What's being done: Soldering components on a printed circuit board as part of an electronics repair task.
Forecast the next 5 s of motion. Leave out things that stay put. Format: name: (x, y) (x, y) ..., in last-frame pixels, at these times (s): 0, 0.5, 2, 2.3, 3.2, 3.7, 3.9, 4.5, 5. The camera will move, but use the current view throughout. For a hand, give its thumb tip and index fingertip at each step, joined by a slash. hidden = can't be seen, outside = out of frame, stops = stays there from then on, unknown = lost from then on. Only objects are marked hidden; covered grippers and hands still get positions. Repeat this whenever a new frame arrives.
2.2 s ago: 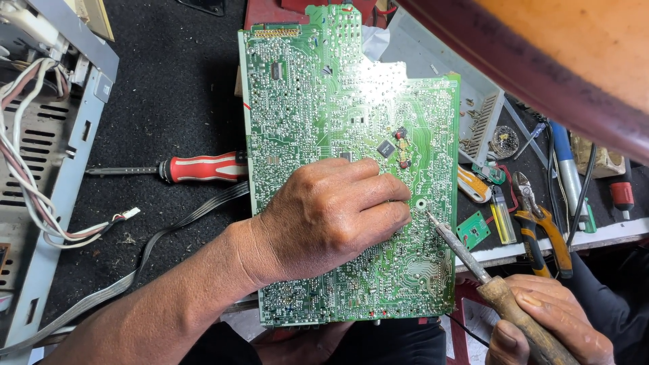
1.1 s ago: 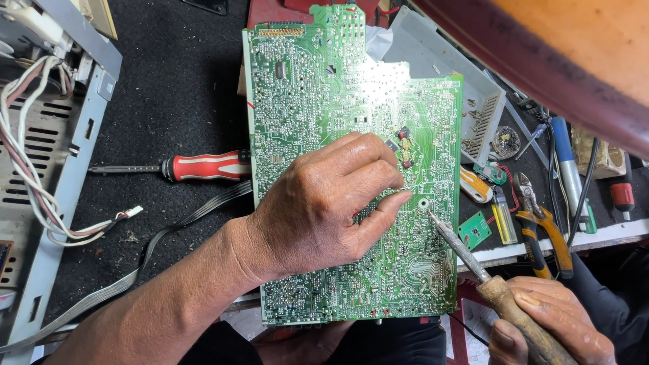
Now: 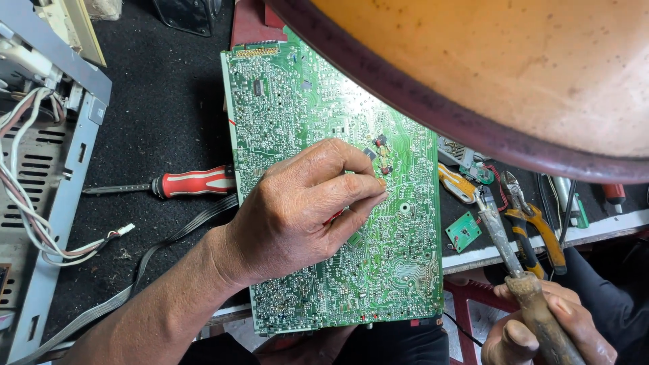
wooden-handled soldering iron: (522, 284) (525, 261) (538, 309) (483, 327) (440, 311) (438, 311) (437, 311) (426, 316) (448, 324)
red spool of solder wire: (333, 218) (323, 204) (305, 220) (313, 224) hidden hidden hidden hidden hidden
left hand: (379, 192)/(376, 191) (372, 177)/(370, 174) (345, 229)/(325, 230) (348, 230)/(332, 231) (350, 230)/(334, 229) (351, 231)/(334, 229) (351, 232)/(333, 230) (352, 232)/(334, 229) (349, 228)/(331, 229)
right hand: (543, 308)/(563, 301) (505, 288)/(544, 289) (509, 327)/(573, 309) (472, 331)/(482, 347) (441, 353)/(462, 321) (439, 351)/(459, 320) (432, 347)/(465, 338) (412, 336)/(440, 355) (440, 339)/(444, 348)

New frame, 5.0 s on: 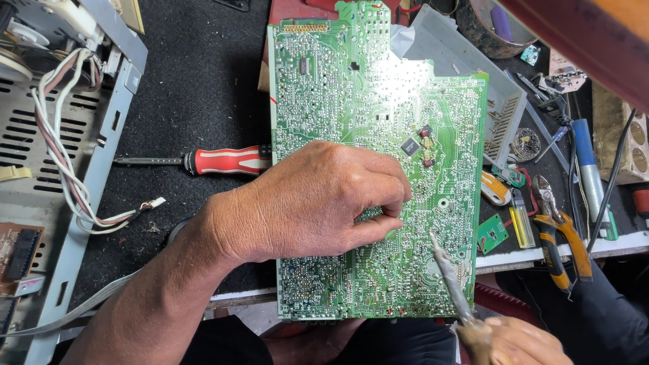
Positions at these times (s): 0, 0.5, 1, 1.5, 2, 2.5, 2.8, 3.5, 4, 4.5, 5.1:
wooden-handled soldering iron: (472, 326) (535, 319) (510, 292) (516, 288) (524, 284) (527, 291) (528, 295) (515, 340) (506, 339) (523, 315) (526, 306)
red spool of solder wire: hidden hidden (313, 138) (246, 272) (277, 290) hidden hidden hidden hidden (343, 221) (339, 224)
left hand: (393, 220)/(376, 218) (395, 221)/(377, 219) (381, 120)/(366, 135) (283, 237)/(281, 233) (332, 270)/(323, 266) (417, 237)/(398, 237) (404, 232)/(381, 232) (392, 227)/(374, 229) (393, 226)/(381, 229) (383, 220)/(377, 223) (385, 227)/(376, 229)
right hand: (463, 341)/(465, 350) (527, 338)/(497, 316) (454, 323)/(499, 300) (455, 313)/(525, 317) (459, 313)/(530, 311) (457, 315)/(530, 319) (455, 317)/(531, 324) (501, 328)/(496, 332) (503, 333)/(504, 331) (476, 357)/(557, 349) (493, 346)/(499, 331)

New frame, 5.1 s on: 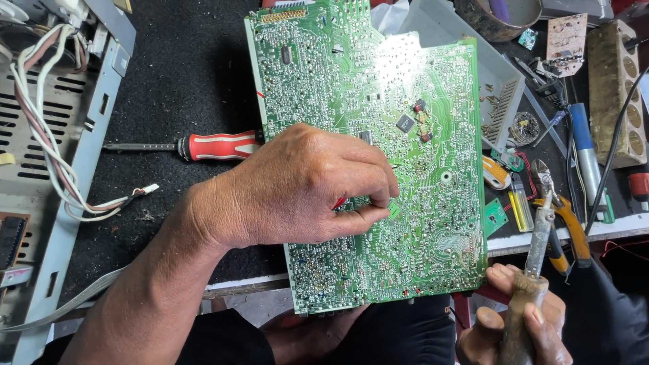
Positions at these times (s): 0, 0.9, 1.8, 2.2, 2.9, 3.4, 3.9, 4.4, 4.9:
wooden-handled soldering iron: (529, 284) (525, 299) (530, 293) (526, 292) (522, 293) (518, 301) (507, 305) (501, 315) (497, 326)
left hand: (386, 205)/(377, 207) (381, 203)/(367, 209) (374, 213)/(360, 214) (375, 217)/(361, 214) (376, 218)/(360, 220) (376, 225)/(364, 230) (381, 228)/(366, 228) (388, 234)/(371, 232) (393, 237)/(375, 234)
right hand: (497, 326)/(502, 310) (483, 326)/(497, 293) (501, 319)/(543, 314) (501, 321)/(505, 287) (496, 328)/(535, 319) (500, 339)/(535, 315) (505, 349)/(532, 317) (502, 352)/(533, 329) outside/(529, 339)

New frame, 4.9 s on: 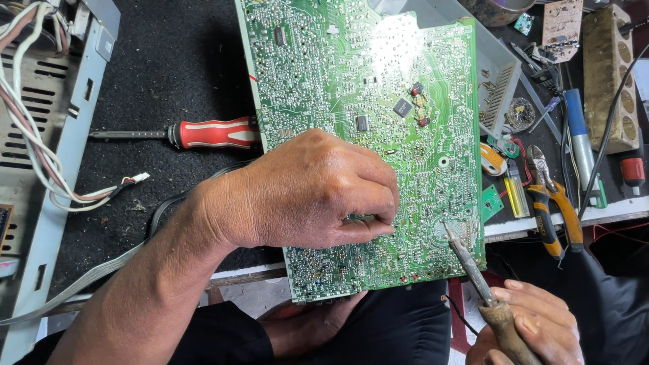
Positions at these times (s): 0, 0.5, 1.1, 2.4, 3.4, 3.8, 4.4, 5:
wooden-handled soldering iron: (495, 310) (489, 318) (481, 312) (469, 298) (469, 298) (472, 298) (495, 307) (487, 298)
left hand: (392, 222)/(374, 219) (397, 225)/(378, 218) (404, 220)/(386, 211) (400, 213)/(382, 208) (403, 213)/(381, 209) (404, 207)/(383, 206) (406, 202)/(383, 201) (404, 203)/(387, 203)
right hand: (496, 351)/(526, 322) (485, 363)/(514, 323) (477, 356)/(507, 316) (477, 344)/(495, 306) (480, 345)/(497, 307) (483, 342)/(498, 309) (502, 352)/(534, 320) (494, 343)/(520, 311)

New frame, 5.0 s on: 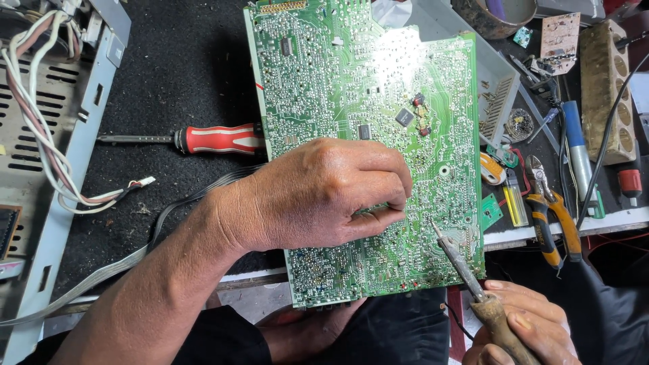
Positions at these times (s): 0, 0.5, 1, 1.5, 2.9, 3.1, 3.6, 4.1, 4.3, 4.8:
wooden-handled soldering iron: (486, 305) (471, 300) (467, 294) (468, 295) (475, 296) (473, 294) (473, 294) (481, 301) (475, 299) (471, 296)
right hand: (493, 350)/(518, 319) (483, 343)/(500, 309) (481, 336)/(494, 302) (477, 337)/(494, 303) (489, 341)/(503, 303) (490, 337)/(503, 303) (487, 337)/(501, 303) (486, 345)/(508, 307) (486, 341)/(502, 308) (486, 339)/(502, 306)

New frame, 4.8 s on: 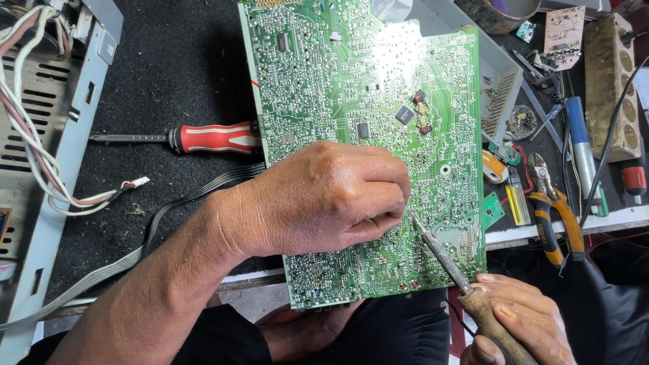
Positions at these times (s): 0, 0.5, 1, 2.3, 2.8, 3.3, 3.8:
wooden-handled soldering iron: (473, 298) (471, 297) (471, 297) (471, 297) (486, 303) (485, 301) (481, 291)
left hand: (402, 209)/(382, 212) (401, 208)/(382, 212) (403, 210)/(383, 213) (406, 207)/(383, 211) (408, 206)/(386, 208) (407, 203)/(396, 207) (402, 196)/(390, 203)
right hand: (487, 342)/(504, 308) (484, 340)/(499, 307) (484, 339)/(499, 306) (487, 341)/(500, 305) (490, 345)/(517, 309) (493, 343)/(517, 309) (501, 341)/(516, 303)

